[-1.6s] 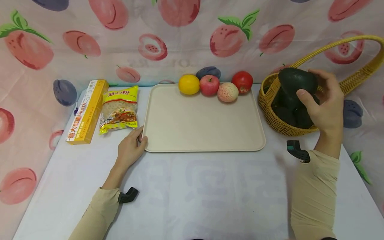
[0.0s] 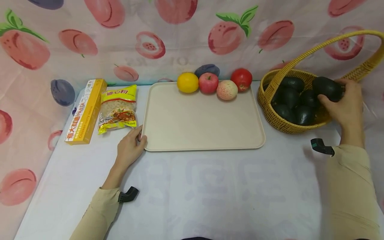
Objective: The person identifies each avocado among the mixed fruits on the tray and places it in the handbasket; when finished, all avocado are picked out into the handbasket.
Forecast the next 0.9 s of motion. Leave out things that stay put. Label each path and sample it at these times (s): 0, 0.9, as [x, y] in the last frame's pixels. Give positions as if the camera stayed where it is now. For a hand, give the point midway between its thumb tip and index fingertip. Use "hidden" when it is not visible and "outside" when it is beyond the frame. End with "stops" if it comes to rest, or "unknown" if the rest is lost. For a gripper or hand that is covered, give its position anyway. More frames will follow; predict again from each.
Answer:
dark green avocado: [328, 89] [319, 83]
right hand: [332, 86] [323, 79]

